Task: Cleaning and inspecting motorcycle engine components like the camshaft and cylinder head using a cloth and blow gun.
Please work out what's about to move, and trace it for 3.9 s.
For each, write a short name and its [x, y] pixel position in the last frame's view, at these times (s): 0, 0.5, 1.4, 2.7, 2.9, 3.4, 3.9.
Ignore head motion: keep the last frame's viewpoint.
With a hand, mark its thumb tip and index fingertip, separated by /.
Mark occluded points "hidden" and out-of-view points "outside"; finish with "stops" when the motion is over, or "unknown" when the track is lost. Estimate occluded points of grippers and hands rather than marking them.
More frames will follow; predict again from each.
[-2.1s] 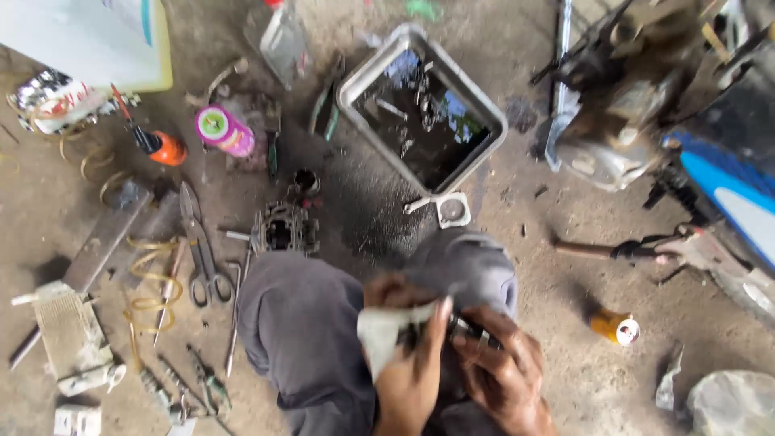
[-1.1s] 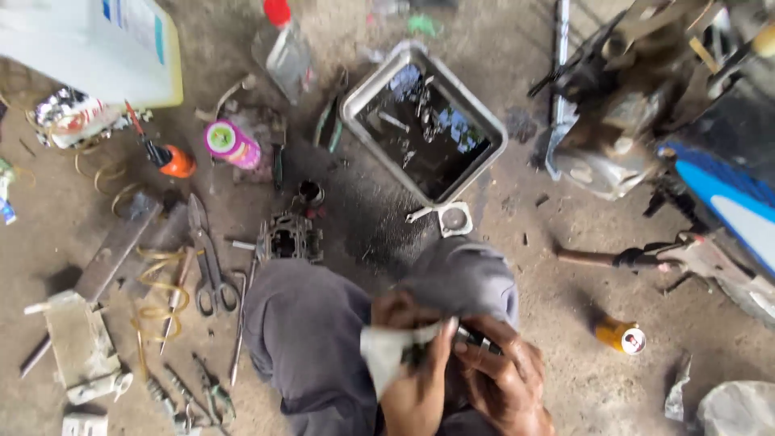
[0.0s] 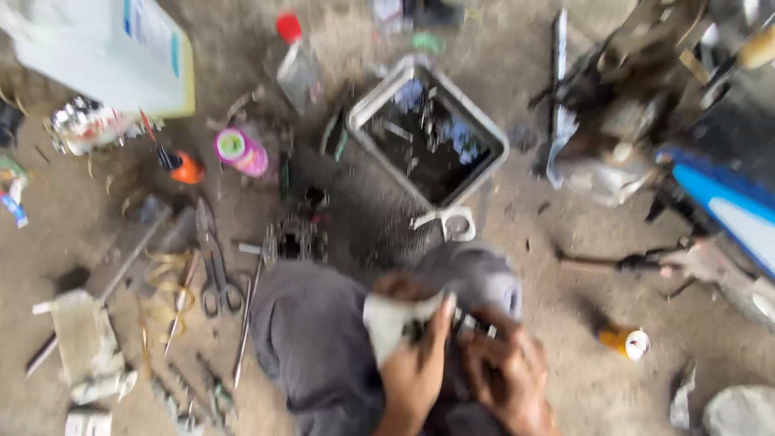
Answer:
metal camshaft: [464, 322] [464, 320] [470, 370] [464, 369] [443, 370] [422, 380] hidden
left hand: [449, 299]/[445, 307] [445, 303]/[435, 304] [211, 350]/[182, 339] [399, 384]/[410, 365] [414, 416]/[411, 327] [401, 380]/[416, 364] [399, 321]/[408, 321]
right hand: [467, 346]/[470, 338] [464, 351]/[468, 340] [471, 389]/[501, 393] [471, 392]/[477, 361] [462, 348]/[448, 331] [443, 358]/[415, 357] [491, 346]/[494, 348]

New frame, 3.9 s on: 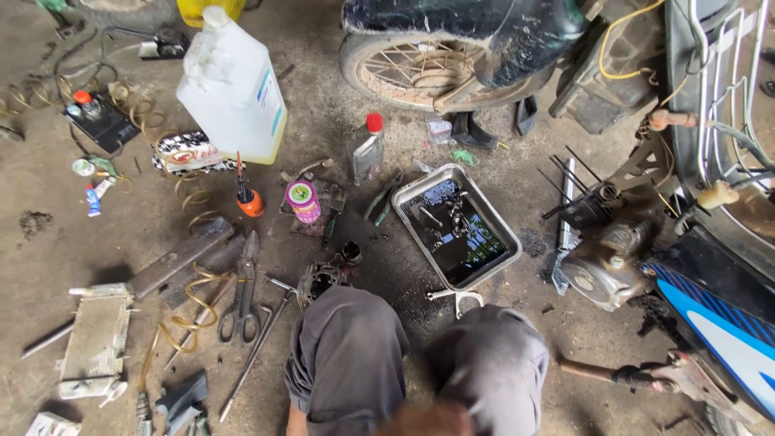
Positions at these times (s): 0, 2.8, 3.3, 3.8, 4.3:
metal camshaft: hidden outside [284, 324] [370, 205] [295, 194]
left hand: [418, 363]/[423, 369] outside [224, 289]/[290, 305] [261, 363]/[260, 359] [277, 358]/[268, 344]
right hand: [500, 395]/[502, 402] outside/[433, 422] [299, 358]/[292, 309] [372, 194]/[370, 197] [296, 194]/[296, 195]

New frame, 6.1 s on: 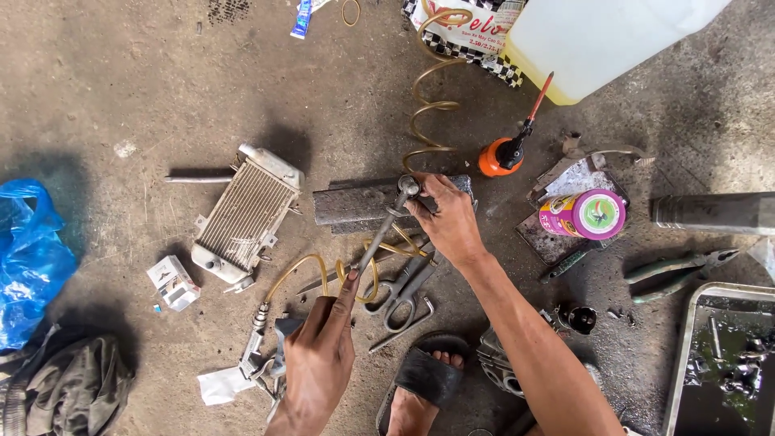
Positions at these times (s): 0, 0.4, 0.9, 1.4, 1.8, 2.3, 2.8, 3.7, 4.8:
T-handle socket wrench: [367, 257] [373, 259] [366, 255] [360, 258] [366, 259] [359, 263] [366, 270] [366, 281] [360, 264]
left hand: [346, 314]/[346, 284] [351, 317]/[348, 289] [349, 321]/[345, 289] [350, 312]/[346, 280] [350, 325]/[344, 294] [348, 321]/[345, 288] [349, 329]/[343, 302] stops
right hand: [409, 203]/[406, 186] [411, 204]/[407, 187] [409, 206]/[407, 184] [408, 204]/[412, 189] [408, 206]/[418, 196] [404, 205]/[407, 186] stops

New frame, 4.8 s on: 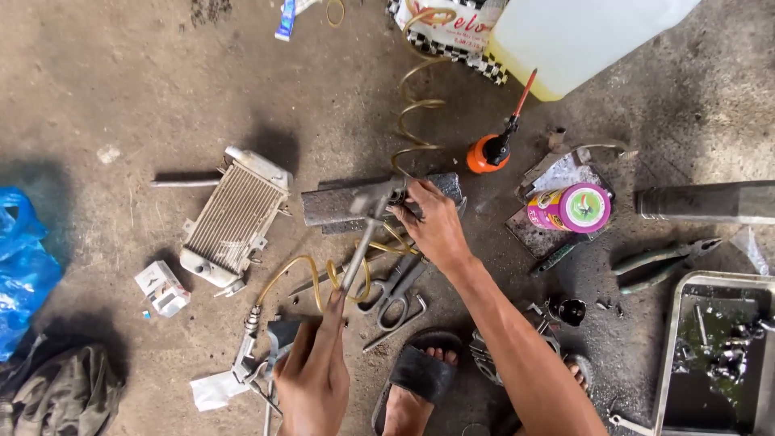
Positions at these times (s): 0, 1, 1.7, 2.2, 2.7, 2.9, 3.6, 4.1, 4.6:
metal camshaft: [404, 200] [406, 201] [403, 211] [431, 231] [432, 314] [413, 326] [447, 344] [452, 346] [456, 344]
T-handle socket wrench: [352, 269] [353, 279] [346, 274] [265, 312] [220, 385] [198, 420] stops
left hand: [340, 335]/[335, 307] [342, 328]/[336, 298] [336, 330]/[332, 300] [282, 352]/[284, 340] unknown
right hand: [394, 214]/[398, 194] [394, 216]/[393, 192] [388, 214]/[390, 192] [424, 243]/[429, 207] [445, 319]/[428, 280] [428, 331]/[419, 299] [474, 358]/[465, 338] [495, 318]/[466, 314] [477, 353]/[464, 333]

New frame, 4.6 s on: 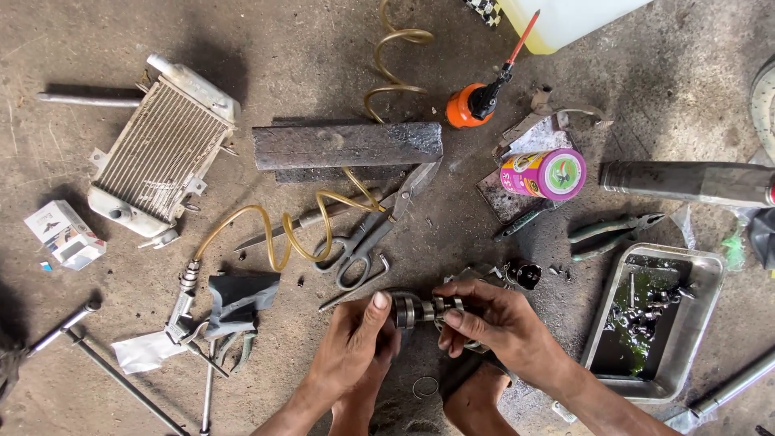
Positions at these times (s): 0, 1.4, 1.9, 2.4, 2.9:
metal camshaft: [426, 310] [500, 324] [693, 356] [732, 315] [746, 318]
grey bottle with red cap: [690, 183] [690, 183] [690, 183] outside outside
left hand: [389, 307]/[403, 329] [479, 369]/[481, 294] [648, 216]/[650, 143] [654, 257]/[739, 260] [751, 326]/outside
right hand: [449, 321]/[435, 298] [528, 338]/[504, 308] [734, 353]/[687, 332] [769, 317]/[744, 301] outside/[747, 300]

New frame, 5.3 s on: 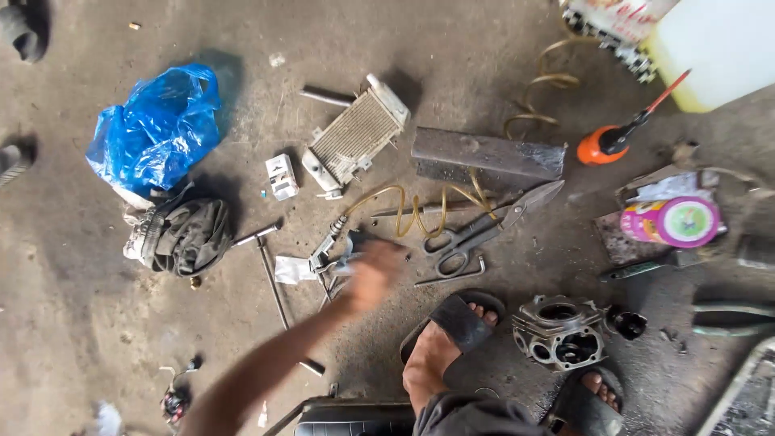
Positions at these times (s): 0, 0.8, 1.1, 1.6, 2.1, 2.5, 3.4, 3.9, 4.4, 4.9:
metal air blow gun with coiled hose: [323, 251] [324, 248] [327, 241] hidden hidden outside outside outside outside outside
left hand: [400, 266]/[403, 256] [334, 245]/[343, 244] [351, 239]/[352, 201] unknown

